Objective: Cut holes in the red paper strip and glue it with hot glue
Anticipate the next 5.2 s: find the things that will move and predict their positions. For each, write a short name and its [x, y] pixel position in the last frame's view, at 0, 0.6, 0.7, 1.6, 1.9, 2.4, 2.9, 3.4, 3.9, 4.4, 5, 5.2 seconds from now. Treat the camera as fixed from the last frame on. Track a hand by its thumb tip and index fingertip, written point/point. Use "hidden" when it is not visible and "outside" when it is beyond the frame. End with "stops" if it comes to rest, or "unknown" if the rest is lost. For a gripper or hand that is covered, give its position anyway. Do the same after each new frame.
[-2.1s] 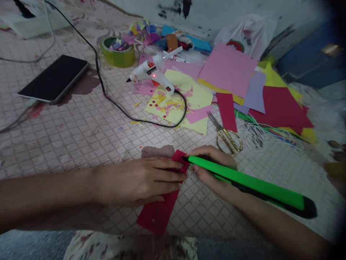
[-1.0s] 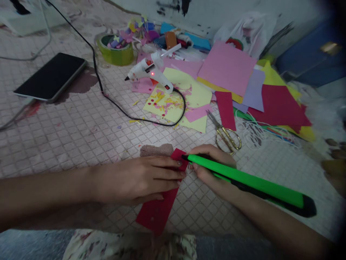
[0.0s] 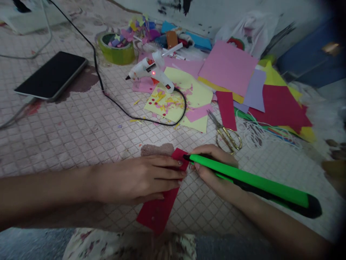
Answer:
red paper strip with holes: [165, 196] [165, 197] [165, 197] [166, 196] [170, 197] [171, 208] [177, 205] [177, 209] [178, 212] stops
green and black utility knife: [251, 183] [249, 183] [248, 182] [250, 179] [253, 172] [250, 167] [232, 152] [237, 175] [237, 179] stops
left hand: [169, 195]/[181, 189] [168, 196]/[182, 189] [168, 196]/[182, 189] [169, 196]/[182, 188] [172, 197]/[183, 185] [166, 218]/[180, 203] [171, 234]/[188, 196] [172, 219]/[187, 199] [170, 214]/[189, 199] [171, 217]/[188, 198] stops
right hand: [197, 162]/[191, 158] [196, 162]/[190, 159] [196, 163]/[190, 158] [198, 161]/[193, 156] [204, 153]/[200, 146] [201, 158]/[201, 151] [189, 148]/[188, 141] [189, 158]/[184, 154] [188, 161]/[181, 155] stops

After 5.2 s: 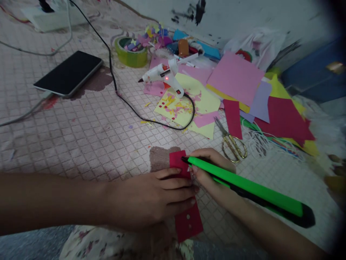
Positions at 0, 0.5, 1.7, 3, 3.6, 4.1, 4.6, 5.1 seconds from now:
red paper strip with holes: [185, 217] [185, 216] [188, 215] [189, 212] [191, 207] [188, 193] [190, 185] [184, 178]
green and black utility knife: [247, 188] [247, 191] [246, 189] [250, 189] [258, 180] [271, 181] [274, 186] [254, 190]
left hand: [176, 223]/[196, 204] [177, 222]/[195, 203] [177, 219]/[198, 203] [176, 225]/[195, 205] [176, 230]/[193, 201] [175, 181]/[195, 162] [180, 181]/[186, 162] [171, 166]/[176, 159]
right hand: [196, 164]/[190, 160] [195, 167]/[188, 161] [196, 166]/[189, 161] [197, 165]/[192, 160] [203, 158]/[201, 153] [211, 154]/[210, 149] [214, 158]/[212, 150] [197, 171]/[194, 165]

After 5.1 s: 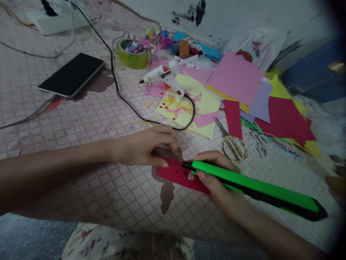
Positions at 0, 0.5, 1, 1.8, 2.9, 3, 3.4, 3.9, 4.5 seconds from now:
red paper strip with holes: [185, 178] [177, 176] [176, 177] stops
green and black utility knife: [254, 188] [243, 193] [234, 193] [235, 198] stops
left hand: [171, 165]/[177, 159] [166, 158]/[172, 161] stops
right hand: [197, 170]/[194, 165] [186, 168]/[178, 165] [185, 169]/[177, 167] [182, 173]/[174, 169] [182, 172]/[175, 168] [182, 172]/[174, 167] [183, 172]/[175, 168] [183, 169]/[175, 167] [183, 173]/[174, 168]

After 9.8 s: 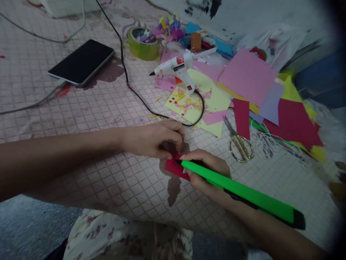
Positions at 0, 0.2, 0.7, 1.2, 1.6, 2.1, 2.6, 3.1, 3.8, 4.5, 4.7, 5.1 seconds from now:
red paper strip with holes: [182, 173] [182, 173] [182, 173] [183, 173] [181, 173] [187, 172] [189, 172] [193, 174] [190, 160] stops
green and black utility knife: [240, 191] [241, 193] [242, 196] [244, 192] [241, 197] [251, 188] [250, 183] [250, 179] [247, 190] [245, 196] [244, 195] [245, 198]
left hand: [171, 154]/[178, 157] [171, 154]/[179, 157] [171, 153]/[179, 156] [170, 155]/[179, 157] [172, 155]/[179, 157] [170, 171]/[179, 157] [175, 172]/[180, 157] [179, 164]/[177, 161] [172, 156]/[171, 156] [171, 162]/[180, 159] stops
right hand: [190, 166]/[182, 163] [192, 166]/[183, 163] [191, 168]/[183, 163] [192, 165]/[186, 163] [190, 169]/[181, 163] [195, 163]/[191, 158] [198, 163]/[194, 157] [198, 162]/[195, 156] [194, 163]/[188, 160] [193, 170]/[186, 162] stops

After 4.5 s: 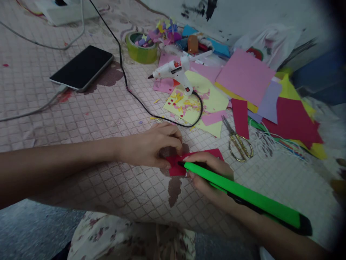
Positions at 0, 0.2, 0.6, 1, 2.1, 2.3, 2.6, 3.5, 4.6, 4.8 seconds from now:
green and black utility knife: [244, 195] [244, 194] [244, 198] [245, 198] [245, 194] [243, 195] [242, 192] [249, 192] [259, 186] [267, 174]
left hand: [172, 164]/[180, 160] [172, 164]/[181, 160] [173, 164]/[181, 160] [171, 164]/[180, 160] [171, 164]/[180, 160] [171, 164]/[181, 159] [171, 164]/[180, 160] [171, 164]/[180, 160] [175, 166]/[180, 159] [177, 173]/[182, 156]
right hand: [193, 170]/[185, 163] [192, 171]/[185, 163] [194, 172]/[185, 165] [194, 174]/[184, 164] [193, 169]/[185, 164] [192, 170]/[184, 164] [193, 169]/[185, 164] [194, 168]/[187, 165] [201, 164]/[197, 157] [214, 152]/[211, 147]

